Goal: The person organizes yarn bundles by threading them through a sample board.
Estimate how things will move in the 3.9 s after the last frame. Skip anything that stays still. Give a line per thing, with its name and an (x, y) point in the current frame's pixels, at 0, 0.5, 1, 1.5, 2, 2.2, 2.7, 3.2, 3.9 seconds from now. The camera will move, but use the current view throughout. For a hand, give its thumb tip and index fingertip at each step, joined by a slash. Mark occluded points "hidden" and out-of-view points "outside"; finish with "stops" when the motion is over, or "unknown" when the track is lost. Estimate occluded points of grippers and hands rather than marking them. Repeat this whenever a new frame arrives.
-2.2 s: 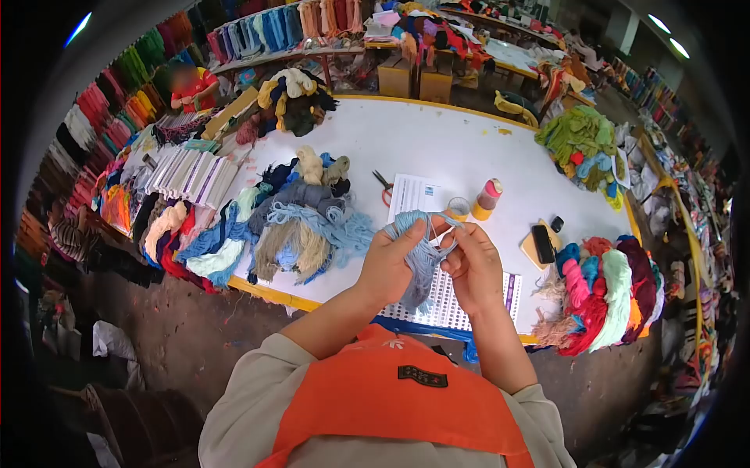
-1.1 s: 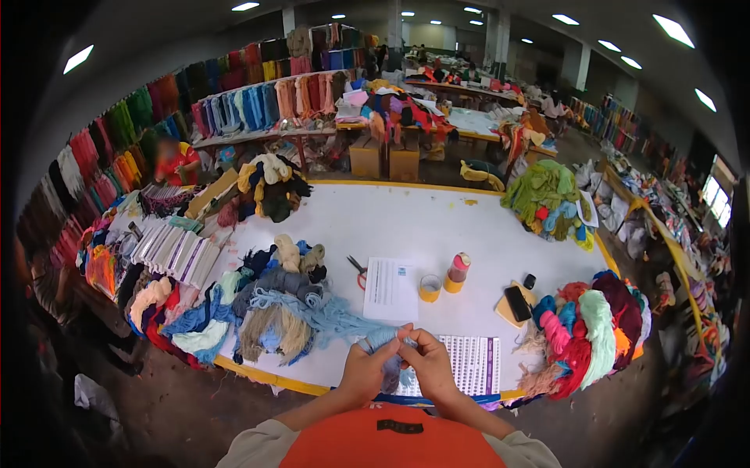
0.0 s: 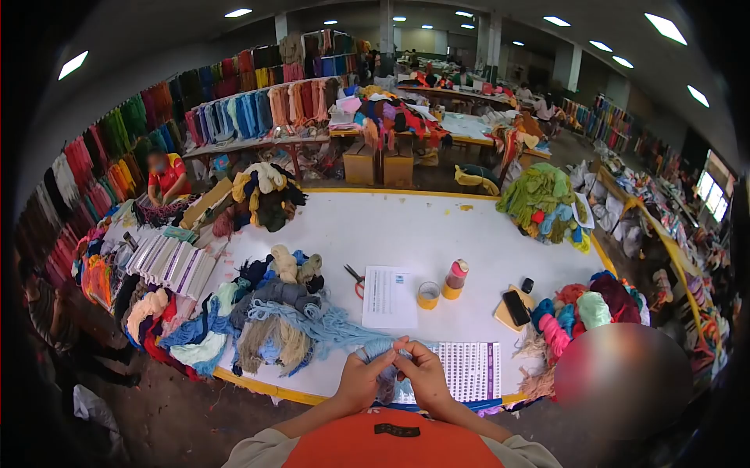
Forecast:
light blue yarn bundle: (382, 357) (380, 355) (378, 358) (377, 362) (377, 366) (375, 367) (378, 366) (393, 372) (363, 368)
left hand: (391, 353)/(400, 346) (390, 352)/(399, 344) (387, 354)/(397, 347) (387, 359)/(397, 352) (385, 364)/(395, 355) (384, 365)/(394, 357) (382, 357)/(389, 347) (398, 360)/(413, 352) (371, 365)/(385, 355)

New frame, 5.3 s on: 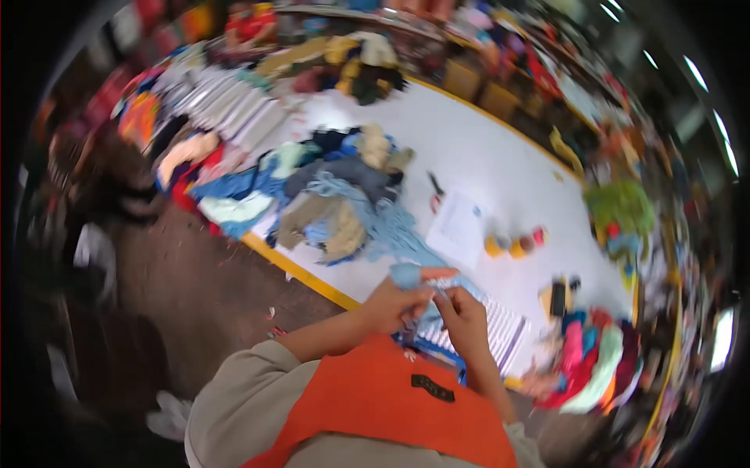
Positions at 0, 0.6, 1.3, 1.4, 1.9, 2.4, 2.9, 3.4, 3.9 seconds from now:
light blue yarn bundle: (410, 281) (333, 289) (350, 292) (353, 293) (305, 300) (227, 263) (191, 182) (199, 165) (204, 162)
left hand: (432, 295)/(447, 276) (350, 290)/(356, 269) (365, 293)/(378, 283) (368, 295)/(381, 284) (288, 273)/(298, 262) (194, 229)/(199, 217) (193, 171)/(201, 171) (204, 157)/(212, 159) (210, 155)/(216, 156)
right hand: (439, 299)/(438, 301) (359, 298)/(363, 300) (377, 306)/(379, 308) (379, 308)/(382, 310) (375, 297)/(376, 289) (324, 226)/(328, 219) (229, 136)/(238, 124) (240, 133)/(247, 122) (252, 122)/(258, 112)

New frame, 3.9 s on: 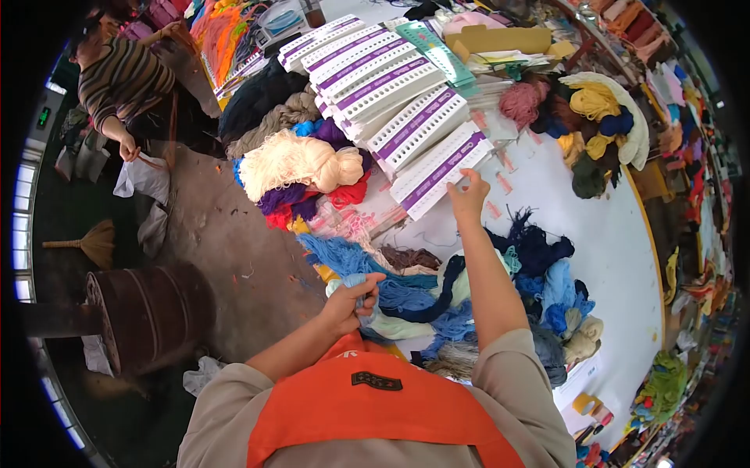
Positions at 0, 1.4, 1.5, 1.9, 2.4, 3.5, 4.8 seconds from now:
light blue yarn bundle: (357, 290) (353, 281) (352, 280) (354, 281) (352, 290) outside (518, 402)
left hand: (373, 281)/(383, 277) (374, 278)/(380, 275) (373, 278)/(380, 275) (374, 279)/(381, 275) (371, 290)/(379, 289) outside (626, 400)/(627, 402)
right hand: (448, 186)/(463, 170) (443, 168)/(437, 160) (444, 167)/(437, 158) (452, 160)/(447, 149) (492, 120)/(511, 107) outside outside

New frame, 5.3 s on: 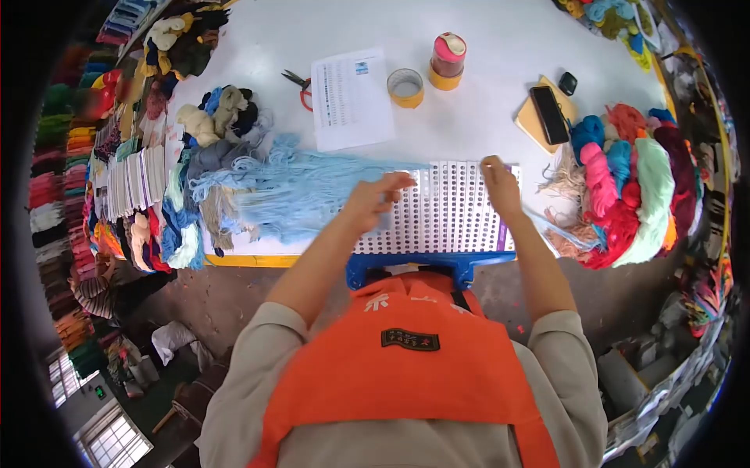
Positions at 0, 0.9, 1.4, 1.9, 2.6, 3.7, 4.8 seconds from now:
light blue yarn bundle: (314, 205) (367, 176) (377, 179) (373, 174) (334, 181) (273, 188) (248, 308)
light blue yarn strands: (551, 227) (517, 217) (522, 215) (514, 207) (391, 168) (369, 143) (353, 134)
left hand: (398, 177)/(408, 180) (444, 166)/(444, 169) (436, 157)/(437, 167) (456, 175)/(457, 178) (310, 131)/(318, 141) (232, 159)/(257, 141) (265, 321)/(294, 299)
right hand: (485, 167)/(484, 165) (456, 161)/(456, 159) (458, 166)/(457, 162) (455, 168)/(453, 162) (456, 162)/(454, 165) (444, 167)/(453, 152) (312, 312)/(309, 313)

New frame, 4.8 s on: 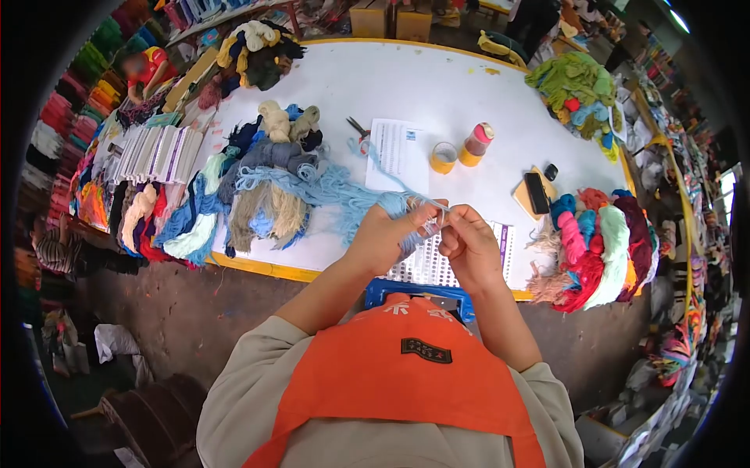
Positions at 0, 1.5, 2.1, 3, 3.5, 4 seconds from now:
light blue yarn bundle: (393, 216) (414, 236) (412, 236) (336, 228) (393, 209) (413, 217)
light blue yarn strands: hidden hidden hidden (535, 251) (526, 273) (524, 247)
left hand: (430, 210)/(441, 209) (431, 204)/(459, 210) (421, 201)/(450, 211) (279, 181)/(284, 181) (437, 205)/(440, 208) (468, 217)/(467, 223)
right hand: (458, 213)/(452, 217) (451, 227)/(449, 225) (459, 225)/(454, 226) (603, 258)/(595, 257) (516, 218)/(513, 219) (478, 217)/(479, 215)

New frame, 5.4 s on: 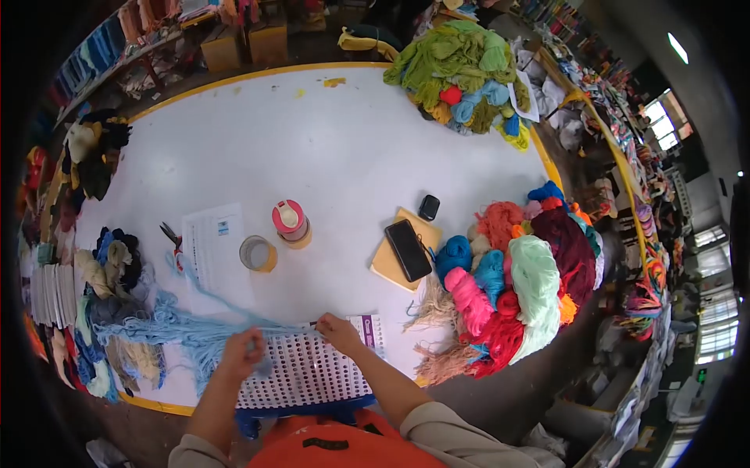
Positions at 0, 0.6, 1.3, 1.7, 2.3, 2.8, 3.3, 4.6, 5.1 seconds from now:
light blue yarn bundle: (229, 349) (148, 374) outside outside outside outside outside (168, 376) (230, 357)
light blue yarn strands: (281, 330) (244, 333) hidden hidden hidden hidden hidden hidden hidden
light blue yarn strands: hidden hidden hidden hidden hidden hidden outside (469, 369) (406, 350)
left hand: (254, 327)/(256, 338) (86, 349)/(96, 343) outside/(194, 461) outside outside outside outside (110, 354)/(112, 351) (314, 332)/(316, 336)
right hand: (318, 327)/(321, 327) (313, 331)/(326, 313) outside outside outside outside outside (539, 323)/(538, 316) (325, 325)/(327, 323)

